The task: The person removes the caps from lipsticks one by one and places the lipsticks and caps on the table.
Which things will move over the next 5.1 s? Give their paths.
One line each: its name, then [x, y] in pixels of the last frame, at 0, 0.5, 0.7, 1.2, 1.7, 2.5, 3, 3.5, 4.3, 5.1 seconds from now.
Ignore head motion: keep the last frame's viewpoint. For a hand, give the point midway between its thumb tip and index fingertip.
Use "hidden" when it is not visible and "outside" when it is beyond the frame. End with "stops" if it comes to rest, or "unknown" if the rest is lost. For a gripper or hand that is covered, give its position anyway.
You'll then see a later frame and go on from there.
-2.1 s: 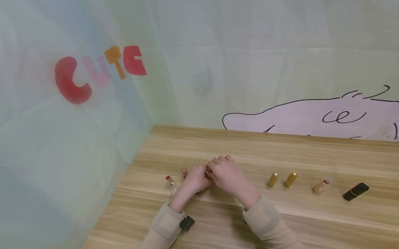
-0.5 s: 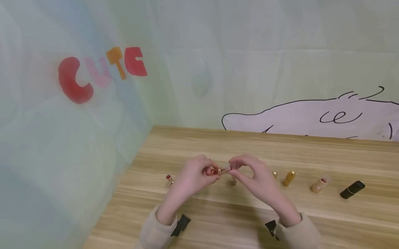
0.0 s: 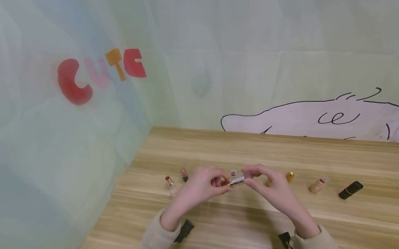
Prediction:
red lipstick in a rose-gold tube: [229, 182] [230, 182] [230, 182] [229, 183] [230, 185] [219, 172] [210, 170] [210, 171] [208, 173] [210, 179]
clear lipstick cap: [241, 178] [242, 178] [241, 179] [241, 180] [241, 182] [250, 174] [235, 180] [227, 181] hidden hidden
left hand: [222, 185] [222, 187] [222, 187] [221, 186] [219, 190] [209, 178] [204, 176] [203, 176] [200, 178] [201, 183]
right hand: [236, 174] [237, 174] [237, 174] [236, 175] [236, 177] [246, 170] [226, 178] [215, 179] [208, 182] [208, 187]

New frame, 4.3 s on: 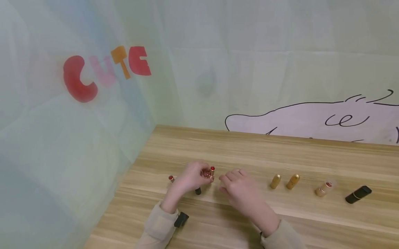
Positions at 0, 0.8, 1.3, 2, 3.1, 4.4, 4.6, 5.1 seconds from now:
red lipstick in a rose-gold tube: [211, 174] [214, 180] [214, 180] [212, 181] hidden [216, 181] stops
dark pink lipstick in a rose-gold tube: [239, 178] [239, 178] [239, 178] [239, 178] [239, 178] [246, 178] [247, 177] [254, 178]
clear lipstick cap: [242, 171] [242, 171] [242, 171] [242, 171] [242, 171] [245, 173] [247, 172] [262, 173]
left hand: [203, 178] [205, 183] [204, 183] [203, 184] [224, 173] [230, 179] [230, 179] [239, 179]
right hand: [212, 183] [212, 187] [211, 189] [209, 190] [230, 172] [231, 172] [232, 172] [245, 170]

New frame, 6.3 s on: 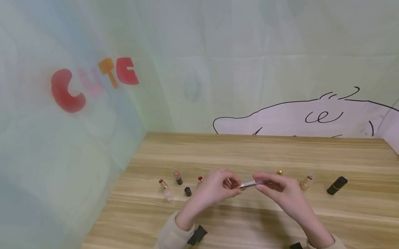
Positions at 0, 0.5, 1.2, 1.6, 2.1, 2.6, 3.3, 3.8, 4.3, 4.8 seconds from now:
dark pink lipstick in a rose-gold tube: [242, 186] [237, 186] [231, 186] [235, 199] [236, 206] stops
clear lipstick cap: [255, 183] [258, 182] [261, 185] [256, 196] [254, 203] [251, 204] [250, 205] [250, 208] stops
left hand: [232, 189] [227, 189] [221, 190] [226, 204] [227, 211] [225, 207] [225, 207] [234, 203] [240, 184] [245, 175]
right hand: [246, 180] [252, 178] [250, 182] [241, 193] [242, 203] [240, 204] [239, 204] [240, 203] [248, 191] [252, 174]

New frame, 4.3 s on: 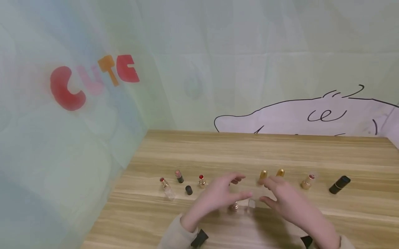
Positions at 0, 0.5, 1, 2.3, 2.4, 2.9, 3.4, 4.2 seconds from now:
gold lipstick: [262, 180] [262, 180] [262, 180] hidden hidden hidden hidden [253, 174]
left hand: [242, 184] [246, 174] [248, 172] [253, 180] [253, 180] [254, 180] [254, 180] [248, 176]
right hand: [250, 190] [254, 173] [254, 165] [250, 170] [250, 171] [251, 173] [252, 171] [253, 169]

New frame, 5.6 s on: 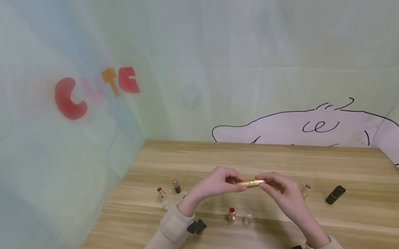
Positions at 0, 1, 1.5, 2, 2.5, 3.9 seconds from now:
gold lipstick: [243, 184] [243, 181] [240, 176] [242, 174] [244, 175] [243, 186]
gold lipstick cap: [257, 182] [265, 180] [264, 181] [257, 182] [254, 186] [254, 190]
right hand: [250, 179] [258, 177] [256, 178] [248, 179] [244, 183] [243, 189]

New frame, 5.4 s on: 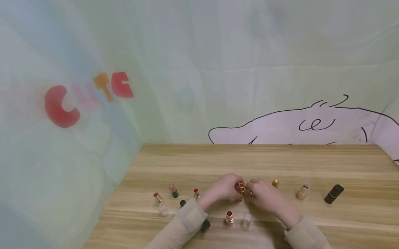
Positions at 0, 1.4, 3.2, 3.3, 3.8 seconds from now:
left hand: [234, 192] [261, 181] [263, 190] stops
right hand: [239, 194] [263, 176] [265, 184] [265, 184] [268, 182]

